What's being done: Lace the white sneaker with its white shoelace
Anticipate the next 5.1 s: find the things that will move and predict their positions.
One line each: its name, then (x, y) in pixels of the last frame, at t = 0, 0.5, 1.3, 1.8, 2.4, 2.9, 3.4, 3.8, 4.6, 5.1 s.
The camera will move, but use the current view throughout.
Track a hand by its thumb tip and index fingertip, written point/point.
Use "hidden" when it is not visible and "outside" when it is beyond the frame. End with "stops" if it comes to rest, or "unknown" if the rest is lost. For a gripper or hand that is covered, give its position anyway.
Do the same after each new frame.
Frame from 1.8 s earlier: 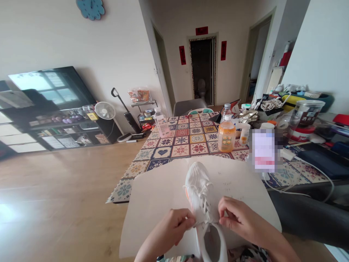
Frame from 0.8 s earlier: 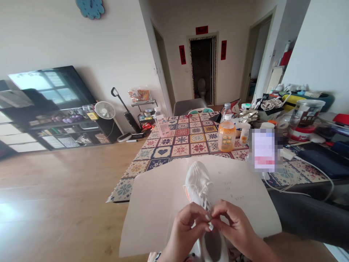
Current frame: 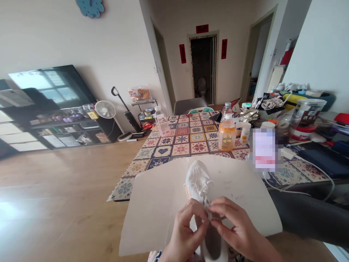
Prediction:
white shoelace: (209, 217) (210, 217) (204, 217) (206, 214) (213, 222) (211, 224) (211, 224) (211, 227) (208, 218) (209, 217)
left hand: (208, 217)/(207, 225) (208, 216)/(209, 222) (199, 201)/(198, 211) (197, 200)/(197, 208) (202, 224)/(206, 223) (201, 227)/(204, 226) (203, 229)/(203, 230) (211, 233)/(204, 236) outside outside
right hand: (214, 220)/(208, 216) (213, 220)/(210, 220) (209, 244)/(215, 253) (210, 238)/(214, 246) outside (222, 229)/(217, 232) (220, 228)/(216, 231) (215, 238)/(217, 238) (257, 210)/(261, 220) (265, 192)/(261, 202)

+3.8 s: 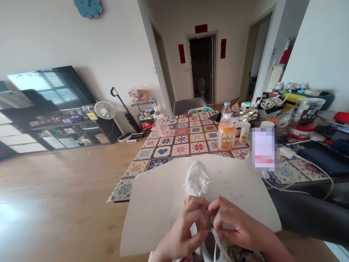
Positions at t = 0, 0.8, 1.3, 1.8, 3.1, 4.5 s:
white shoelace: (211, 227) (208, 219) stops
left hand: (210, 233)/(204, 236) outside outside outside (214, 227)/(213, 217) (188, 209)/(187, 217)
right hand: (214, 238)/(216, 238) (256, 209)/(260, 219) (264, 192)/(261, 201) (252, 211)/(246, 213) (214, 226)/(210, 227) (235, 221)/(231, 224)

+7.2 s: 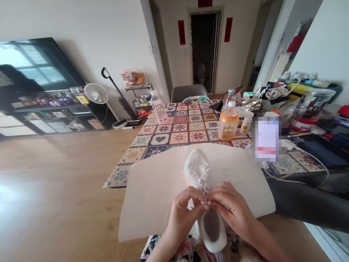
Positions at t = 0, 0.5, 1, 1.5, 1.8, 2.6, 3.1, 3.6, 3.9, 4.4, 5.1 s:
white shoelace: (207, 202) (207, 202) (205, 204) (207, 205) (207, 206) (208, 215) (205, 226) (212, 209) (209, 225) stops
left hand: (210, 204)/(205, 207) (208, 202)/(202, 204) (197, 190)/(194, 195) (198, 189)/(194, 194) (208, 217)/(205, 208) (209, 216)/(210, 219) (181, 240)/(182, 241) (204, 248)/(208, 239) (217, 233)/(217, 223) (213, 221)/(209, 230) (217, 226)/(216, 236)
right hand: (210, 202)/(207, 205) (210, 207)/(208, 208) (213, 230)/(218, 235) (215, 235)/(218, 231) (211, 209)/(206, 205) (216, 210)/(211, 210) (234, 239)/(234, 240) (242, 200)/(242, 208) (220, 223)/(217, 224) (218, 225)/(212, 226) (215, 217)/(217, 221)

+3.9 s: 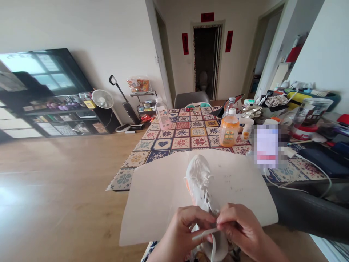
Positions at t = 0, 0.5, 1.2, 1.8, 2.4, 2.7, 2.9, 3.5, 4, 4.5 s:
white shoelace: (210, 230) (213, 231) (211, 230) (211, 225) (207, 211) (207, 212) (207, 211) (211, 214) stops
left hand: (218, 238)/(218, 229) (214, 226)/(210, 236) (218, 231)/(217, 241) (212, 226)/(209, 231) (169, 194)/(168, 201) (187, 212)/(188, 221) (183, 218)/(185, 223) (206, 221)/(209, 228) (209, 224)/(212, 230) (213, 221)/(213, 228)
right hand: (221, 227)/(218, 229) (219, 229)/(213, 231) (216, 222)/(218, 226) (221, 232)/(212, 231) (251, 196)/(251, 207) (218, 212)/(224, 216) (222, 216)/(227, 219) (217, 215)/(213, 218) (213, 211)/(207, 212) (213, 213)/(213, 217)

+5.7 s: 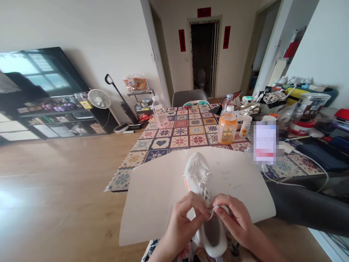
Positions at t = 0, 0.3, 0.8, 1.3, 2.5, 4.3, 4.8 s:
white shoelace: (212, 211) (210, 210) (210, 210) (207, 209) (210, 217) (208, 218) (210, 220)
left hand: (211, 214)/(207, 219) (215, 217)/(208, 221) (208, 209)/(209, 214) (205, 204)/(203, 209) (201, 218)/(205, 214) (207, 231)/(208, 211) (213, 227)/(212, 231)
right hand: (216, 210)/(213, 212) (217, 208)/(216, 208) (211, 214)/(209, 217) (214, 219)/(209, 225) (236, 250)/(229, 247) (218, 219)/(211, 220) (223, 225)/(210, 225)

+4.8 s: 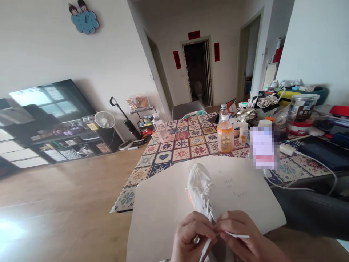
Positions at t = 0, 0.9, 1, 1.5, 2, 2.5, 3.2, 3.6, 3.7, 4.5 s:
white shoelace: (214, 234) (215, 239) (214, 237) (218, 227) (209, 220) (211, 222) (212, 222) (212, 221) stops
left hand: (218, 241)/(218, 246) (217, 240)/(219, 246) (216, 238)/(217, 244) (198, 218)/(199, 225) (171, 204)/(175, 206) (191, 235)/(188, 242) (214, 230)/(215, 230) (217, 226)/(211, 229) (218, 226)/(212, 232) (212, 221)/(212, 223)
right hand: (226, 237)/(215, 239) (222, 241)/(217, 249) (223, 238)/(218, 245) (238, 227)/(235, 233) (252, 202)/(253, 213) (229, 228)/(235, 230) (213, 221)/(213, 226) (216, 228)/(215, 228) (218, 218)/(219, 224) (217, 221)/(214, 221)

